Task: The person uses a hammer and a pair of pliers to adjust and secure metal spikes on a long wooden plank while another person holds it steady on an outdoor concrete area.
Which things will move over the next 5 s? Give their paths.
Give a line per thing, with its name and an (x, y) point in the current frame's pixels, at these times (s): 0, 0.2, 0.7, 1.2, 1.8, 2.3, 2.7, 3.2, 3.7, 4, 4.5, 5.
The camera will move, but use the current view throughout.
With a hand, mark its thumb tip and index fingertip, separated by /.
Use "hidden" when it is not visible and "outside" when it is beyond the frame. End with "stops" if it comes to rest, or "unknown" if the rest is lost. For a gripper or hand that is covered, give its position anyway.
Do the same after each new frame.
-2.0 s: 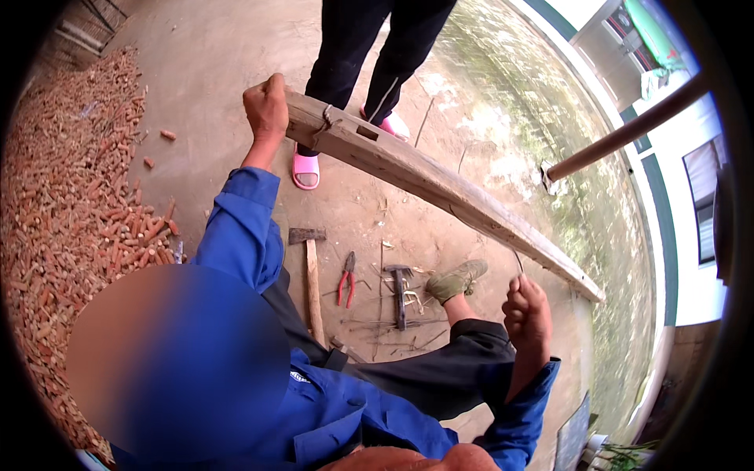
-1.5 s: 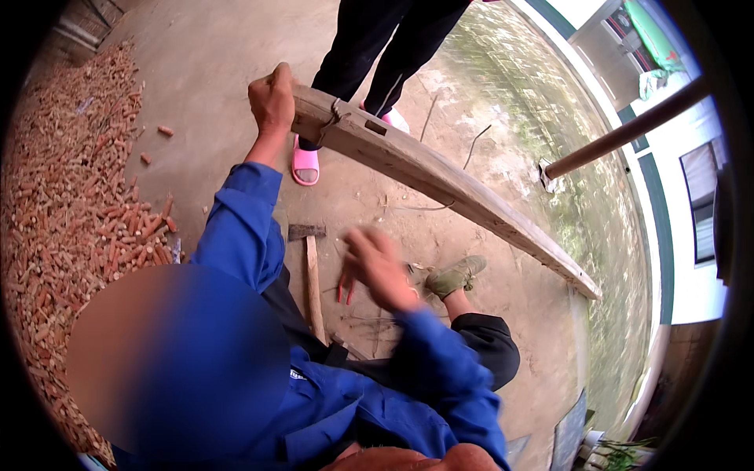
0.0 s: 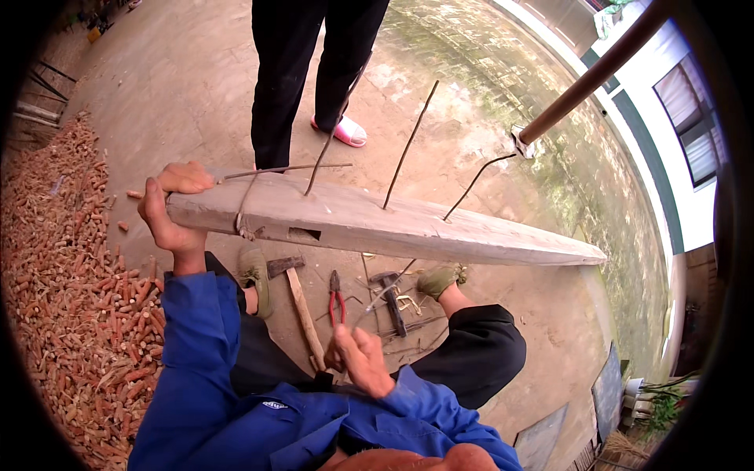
long wooden plank with metal spikes: (412, 231) (412, 236) (427, 226) (396, 229) (414, 219) (408, 211) (395, 216) (397, 214) (386, 208) (382, 198) (378, 204) (406, 199)
bent metal wire spike: (462, 197) (464, 191) (462, 180) (452, 190) (451, 167) (454, 181) (446, 177) (470, 183) (452, 171) (448, 160) (455, 168) (473, 175)
left hand: (149, 184)/(190, 190) (154, 174)/(196, 180) (149, 163)/(192, 174) (162, 162)/(203, 175) (168, 134)/(213, 148) (165, 150)/(212, 166) (161, 140)/(207, 156) (166, 143)/(215, 159) (165, 129)/(218, 146) (169, 121)/(219, 140) (163, 139)/(216, 152) (158, 141)/(214, 152)
right hand: (338, 327)/(338, 353) (429, 345)/(424, 376) (443, 265)/(442, 265) (307, 268)/(308, 287) (470, 297)/(465, 308) (343, 244)/(350, 251) (441, 333)/(448, 364) (375, 256)/(379, 257) (497, 318)/(495, 345) (471, 281)/(474, 283) (380, 240)/(376, 247) (483, 231)/(460, 219)

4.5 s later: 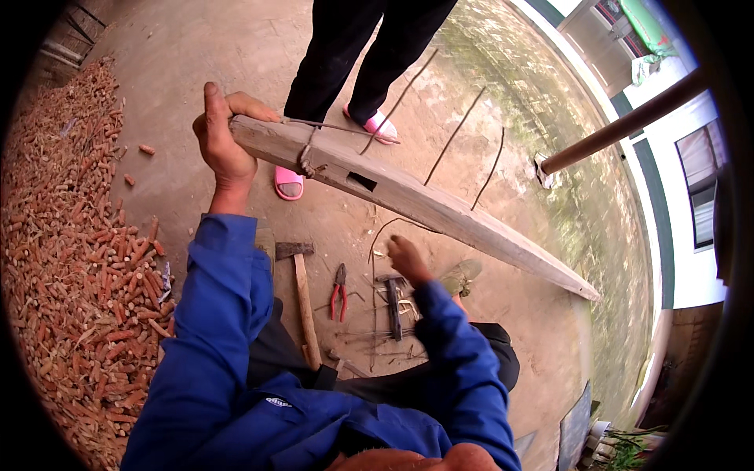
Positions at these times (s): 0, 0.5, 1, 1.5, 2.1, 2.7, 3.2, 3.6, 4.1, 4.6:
long wooden plank with metal spikes: (441, 212) (447, 207) (441, 189) (431, 196) (436, 172) (586, 99) stops
bent metal wire spike: (487, 184) (514, 197) (507, 175) (498, 183) (503, 160) (595, 14) stops
wooden-handled hatchet: (303, 290) (303, 290) (303, 290) (303, 290) (303, 290) (301, 294) (341, 213) (393, 154) (384, 148) (374, 157)
left hand: (203, 92)/(258, 118) (197, 92)/(258, 117) (200, 78)/(256, 67) (218, 89)/(278, 89) (235, 98)/(263, 87) (299, 271)/(290, 269) (337, 192)/(331, 187) (371, 125)/(378, 131) (387, 142)/(378, 135) (382, 148)/(371, 142)
right hand: (393, 238)/(387, 244) (502, 250)/(481, 234) (497, 214)/(481, 209) (490, 216)/(473, 210) (496, 202)/(479, 194) (528, 222)/(509, 215) (526, 234)/(511, 225) (522, 232)/(511, 224) (505, 225)/(495, 220) (506, 219)/(494, 216)

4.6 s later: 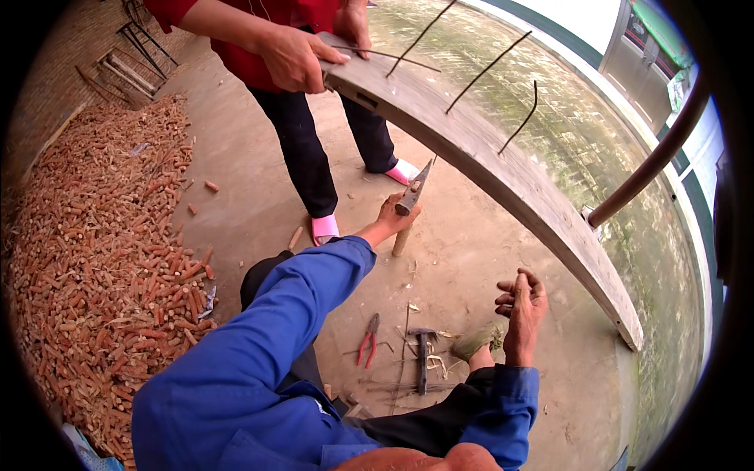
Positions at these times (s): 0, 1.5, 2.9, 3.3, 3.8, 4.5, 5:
long wooden plank with metal spikes: (481, 153) (471, 211) (463, 199) stops
bent metal wire spike: (525, 119) (483, 178) stops
wooden-handled hatchet: (406, 215) (418, 242) (421, 236) stops
black claw hammer: (423, 356) (423, 356) (420, 351) (424, 340) (423, 338) (411, 353) (411, 353)
red-handled pliers: (369, 338) (369, 338) (369, 338) (369, 338) (369, 338) (377, 334) (493, 235)
left hand: (420, 209)/(412, 204) (421, 247)/(413, 231) (424, 213)/(426, 187) (436, 209)/(441, 195) (417, 205)/(428, 187) (415, 217)/(421, 193) (489, 234)/(488, 258)
right hand: (527, 272)/(520, 271) (519, 250)/(500, 255) (416, 367)/(422, 371) (422, 353)/(423, 364) (413, 352)/(420, 353) (373, 337)/(373, 342) (507, 254)/(489, 253)

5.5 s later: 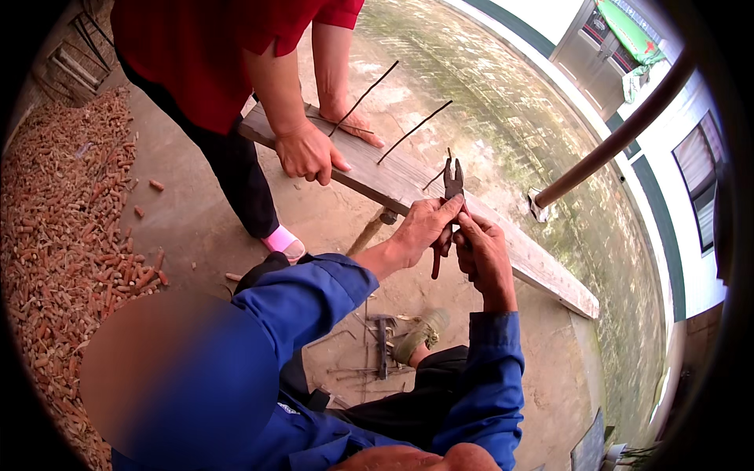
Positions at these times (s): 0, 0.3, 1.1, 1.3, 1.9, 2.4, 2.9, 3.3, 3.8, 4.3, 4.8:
bent metal wire spike: (439, 174) (439, 174) (439, 174) (439, 174) (422, 168) (414, 168) (435, 169) (441, 170) (432, 164) stops
red-handled pliers: (451, 205) (452, 196) (458, 187) (460, 187) (463, 190) (462, 192) (471, 191) (464, 191) (477, 186) stops
left hand: (459, 195)/(464, 218) (463, 191)/(468, 214) (472, 192)/(471, 217) (475, 190)/(473, 217) (483, 176)/(497, 195) (481, 181)/(489, 201) (490, 177)/(485, 201) (480, 175)/(481, 195) (491, 171)/(505, 192) (486, 167)/(503, 189) (496, 196)/(507, 212)
right hand: (465, 213)/(453, 219) (458, 214)/(463, 207) (462, 232)/(482, 198) (467, 229)/(486, 197) (478, 233)/(494, 203) (476, 236)/(495, 215) (479, 239)/(498, 223) (469, 230)/(485, 220) (485, 237)/(499, 220) stops

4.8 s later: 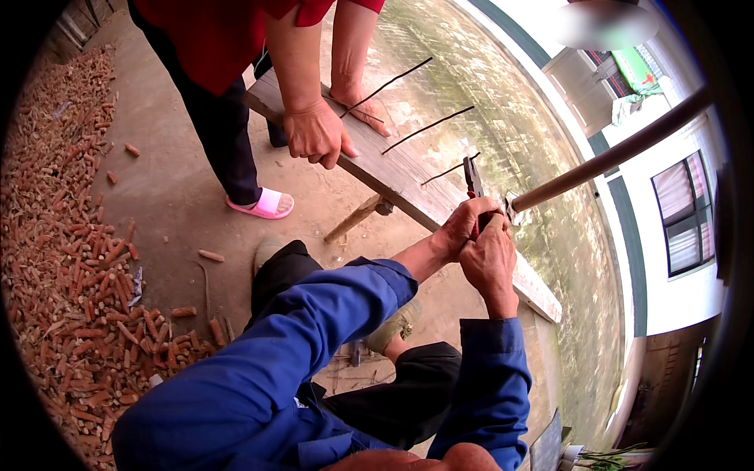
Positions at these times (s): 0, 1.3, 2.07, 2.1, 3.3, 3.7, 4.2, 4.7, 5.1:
black claw hammer: (356, 352) (356, 352) (356, 352) (356, 352) (356, 352) (356, 352) (356, 352) (358, 326) (385, 302)
red-handled pliers: (477, 193) (460, 195) (461, 198) (462, 198) (449, 200) stops
left hand: (496, 205)/(503, 221) (475, 198)/(481, 217) (473, 197)/(477, 215) (473, 197)/(477, 216) (465, 202)/(467, 219) (466, 210)/(464, 218) (471, 207)/(463, 218) (474, 213)/(464, 222) (477, 211)/(466, 218)
right hand: (476, 237)/(492, 226) (448, 235)/(454, 222) (470, 237)/(459, 236) (471, 237)/(459, 235) (461, 238)/(450, 229) (455, 238)/(443, 234) (371, 324)/(372, 332) (342, 346)/(347, 348) (382, 317)/(382, 326)

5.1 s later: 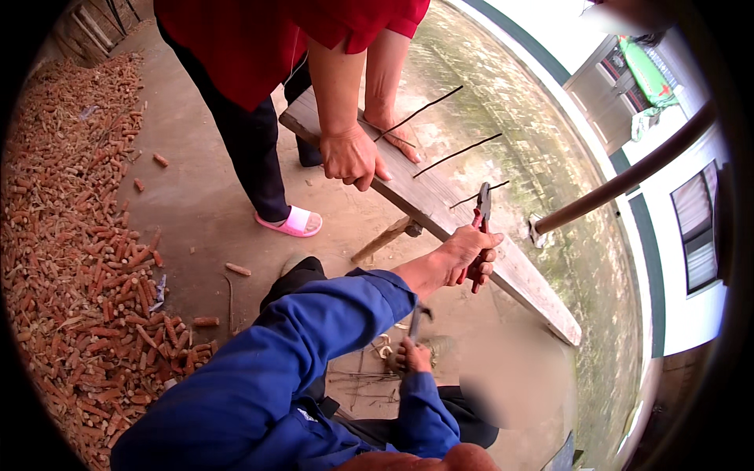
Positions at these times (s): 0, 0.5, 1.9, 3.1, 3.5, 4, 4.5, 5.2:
black claw hammer: (415, 324) (571, 215) (549, 216) (645, 252) (629, 244) (575, 249) (516, 267) (630, 261)
left hand: (504, 236)/(493, 243) (507, 240)/(496, 247) (504, 242)/(492, 248) (496, 246)/(485, 249) (492, 246)/(481, 250) (493, 245)/(483, 251) (490, 249)/(484, 256) (489, 249)/(478, 256)
right hand: (405, 337)/(405, 346) (555, 271)/(539, 280) (571, 258)/(557, 271) (575, 263)/(557, 278) (582, 272)/(561, 282) (531, 273)/(519, 289) (487, 290)/(480, 302) (544, 278)/(530, 282)

